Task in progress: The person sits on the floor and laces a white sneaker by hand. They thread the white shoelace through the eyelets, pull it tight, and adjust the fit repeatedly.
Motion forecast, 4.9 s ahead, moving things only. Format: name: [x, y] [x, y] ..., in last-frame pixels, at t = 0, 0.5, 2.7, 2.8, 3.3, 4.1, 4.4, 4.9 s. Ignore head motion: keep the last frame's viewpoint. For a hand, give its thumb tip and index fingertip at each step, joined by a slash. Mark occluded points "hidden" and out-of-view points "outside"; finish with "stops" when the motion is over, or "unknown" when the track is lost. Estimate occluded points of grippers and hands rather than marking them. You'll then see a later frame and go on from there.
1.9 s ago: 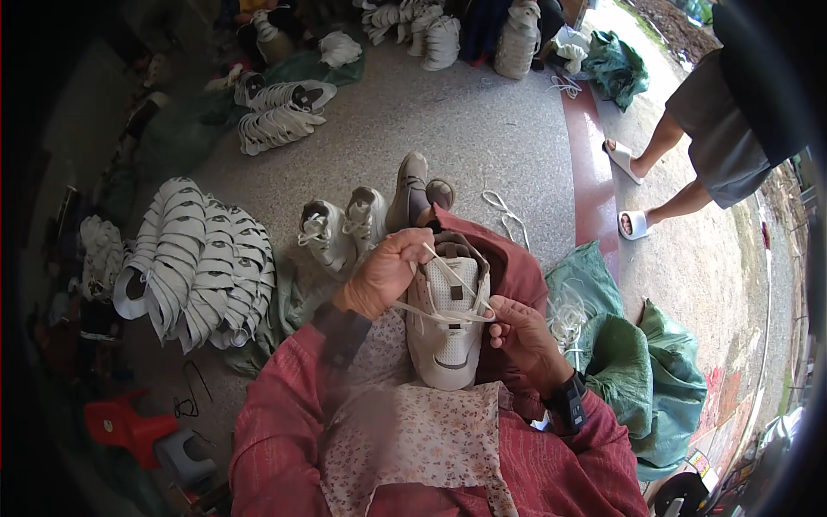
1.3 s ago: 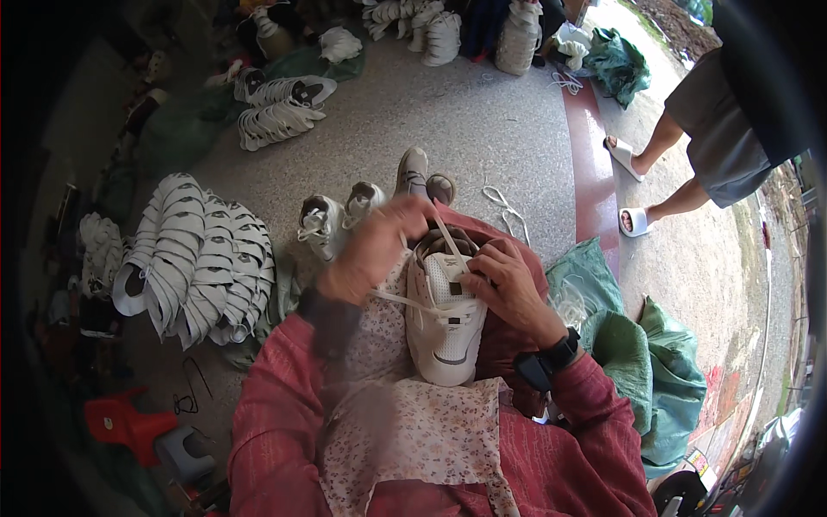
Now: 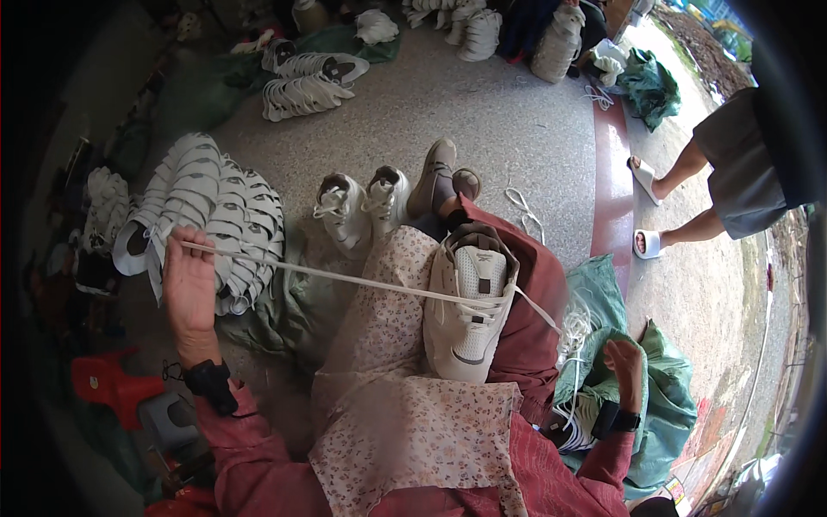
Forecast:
white shoelace: [473, 305] [469, 304] [485, 297] [487, 296] [485, 294] [490, 289] [491, 290] [501, 305]
left hand: [171, 229]/[183, 221] [161, 259]/[167, 245] [462, 319]/[458, 300] [467, 321]/[464, 301] [471, 305]/[462, 299] [479, 252]/[476, 242] [482, 259]/[482, 245] [498, 308]/[500, 296]
right hand: [611, 342]/[608, 349] [512, 304]/[511, 296] [573, 203]/[567, 202] [565, 215]/[555, 215] [638, 216]/[640, 228] [631, 279]/[632, 276] [556, 265]/[549, 261] [525, 308]/[525, 316]

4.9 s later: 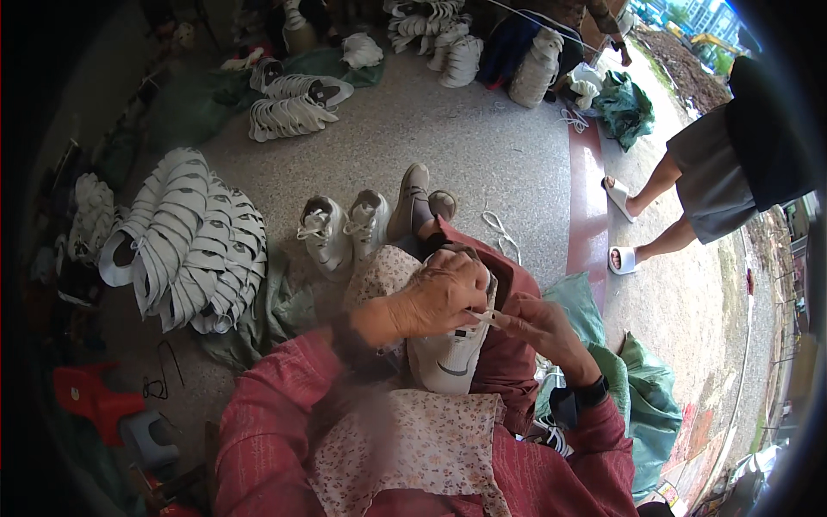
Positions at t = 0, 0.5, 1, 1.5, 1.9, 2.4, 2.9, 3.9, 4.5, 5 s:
white shoelace: [479, 318] [460, 318] [446, 317] [458, 315] [462, 314] [463, 316] [464, 318] [464, 317] [465, 311] [469, 309]
left hand: [477, 322]/[478, 310] [285, 331]/[291, 353] [129, 304]/[125, 299] [406, 294]/[410, 292] [446, 299]/[450, 292] [448, 299]/[446, 297] [459, 302]/[457, 301] [457, 300]/[460, 267] [467, 282]/[467, 256] [451, 307]/[456, 291]
right hand: [502, 319]/[502, 328] [616, 344]/[599, 354] [691, 323]/[683, 328] [624, 318]/[623, 305] [514, 315]/[516, 308] [491, 315]/[492, 306] [481, 312]/[481, 305] [482, 313]/[482, 309] [651, 317]/[647, 327] [564, 299]/[570, 291]

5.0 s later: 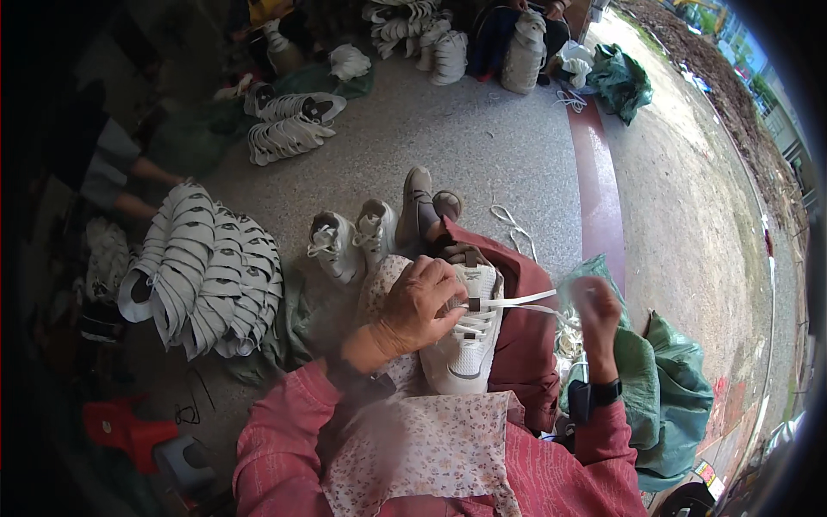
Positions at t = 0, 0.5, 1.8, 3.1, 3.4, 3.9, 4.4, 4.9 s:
white shoelace: [481, 309] [478, 314] [482, 314] [477, 320] [474, 319] [469, 319] [474, 310] [455, 312]
left hand: [459, 310]/[462, 293] [464, 309]/[459, 301] [470, 309]/[477, 267] [470, 308]/[472, 269] [468, 310]/[470, 268] [459, 313]/[458, 281] [352, 282]/[347, 281] [288, 296]/[282, 285]
right hand: [577, 288]/[582, 280] [500, 313]/[493, 301] [516, 331]/[515, 315] [494, 319]/[489, 312] [494, 313]/[493, 304] [486, 313]/[487, 307] [507, 329]/[504, 315] [513, 319]/[512, 310]

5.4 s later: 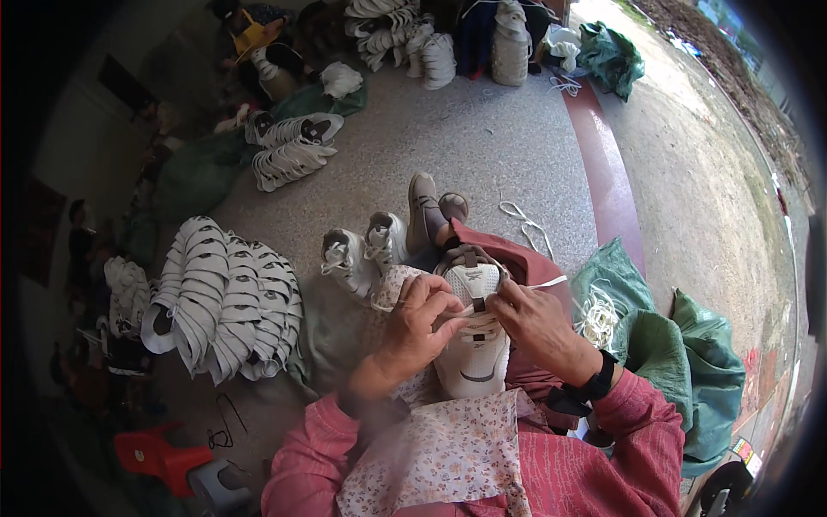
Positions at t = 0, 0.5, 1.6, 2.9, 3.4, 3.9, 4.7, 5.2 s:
white sneaker: [472, 327] [472, 324] [472, 323] [475, 324] [474, 323] [485, 325] [501, 322] [489, 327]
left hand: [458, 321]/[456, 305] [460, 320]/[455, 306] [362, 321]/[354, 317] [456, 324]/[461, 313] [439, 301]/[433, 301] [477, 279]/[480, 259] [474, 296]/[481, 288] [489, 299]/[488, 292]
right hand: [504, 318]/[493, 303] [494, 308]/[495, 304] [508, 306]/[508, 299] [491, 309]/[494, 306] [503, 321]/[505, 314] [541, 282]/[527, 285] [637, 323]/[632, 313] [626, 282]/[619, 276]

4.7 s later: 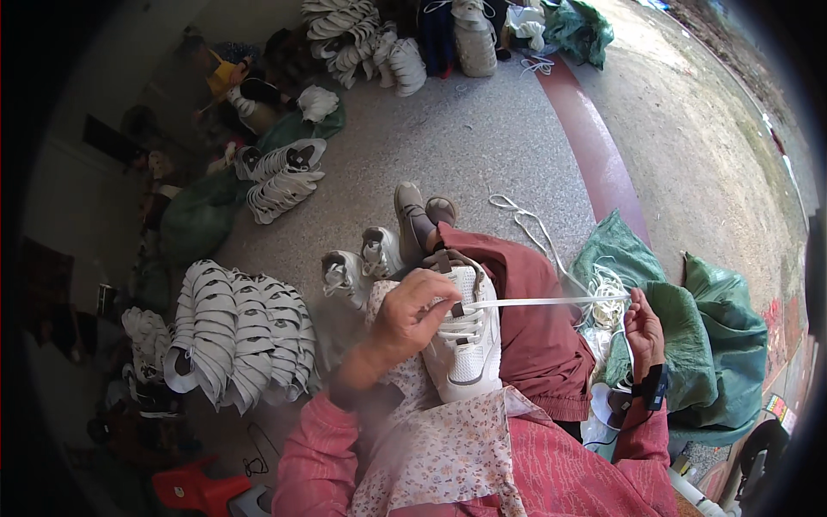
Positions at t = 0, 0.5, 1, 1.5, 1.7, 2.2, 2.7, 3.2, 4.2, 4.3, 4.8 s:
white sneaker: [463, 330] [461, 333] [463, 333] [462, 335] [464, 335] [465, 336] [458, 334] [452, 334] [438, 335] stops
left hand: [450, 302]/[454, 294] [471, 301]/[470, 295] [475, 307]/[473, 300] [475, 308]/[472, 301] [476, 309]/[473, 303] [473, 307]/[471, 301] [247, 226]/[247, 228] outside [217, 468]/[242, 446] [333, 350]/[363, 353] [329, 311]/[343, 301]
right hand: [643, 298]/[636, 288] [620, 259]/[612, 253] [502, 312]/[498, 308] [494, 305]/[495, 311] [495, 313]/[497, 310] [487, 305]/[479, 283] [486, 300]/[479, 284] [481, 285]/[480, 281] [593, 215]/[580, 221] [652, 224]/[640, 229] [546, 267]/[543, 252]

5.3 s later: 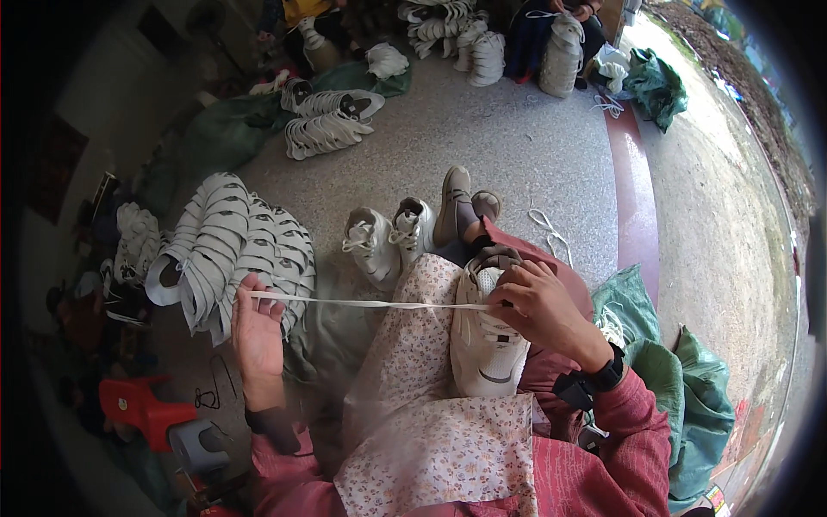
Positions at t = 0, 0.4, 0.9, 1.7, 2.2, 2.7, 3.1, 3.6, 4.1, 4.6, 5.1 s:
white shoelace: [486, 310] [486, 313] [487, 319] [488, 317] [489, 319] [505, 311] stops
left hand: [240, 282]/[251, 270] [407, 302]/[415, 290] [463, 310]/[460, 316] [473, 306]/[465, 305] [471, 312]/[464, 294] [488, 325]/[478, 304] [483, 321]/[479, 306] [482, 288]/[484, 279] [483, 294]/[472, 303] [494, 289]/[487, 299] [487, 265]/[484, 261]
right hand: [501, 314]/[495, 302] [500, 307]/[492, 300] [494, 304]/[488, 298] [493, 305]/[485, 298] [487, 305]/[483, 298] [551, 229]/[530, 235] [535, 241]/[514, 233] [544, 247]/[527, 237] [634, 228]/[625, 215] [658, 224]/[654, 211] [610, 254]/[611, 238]

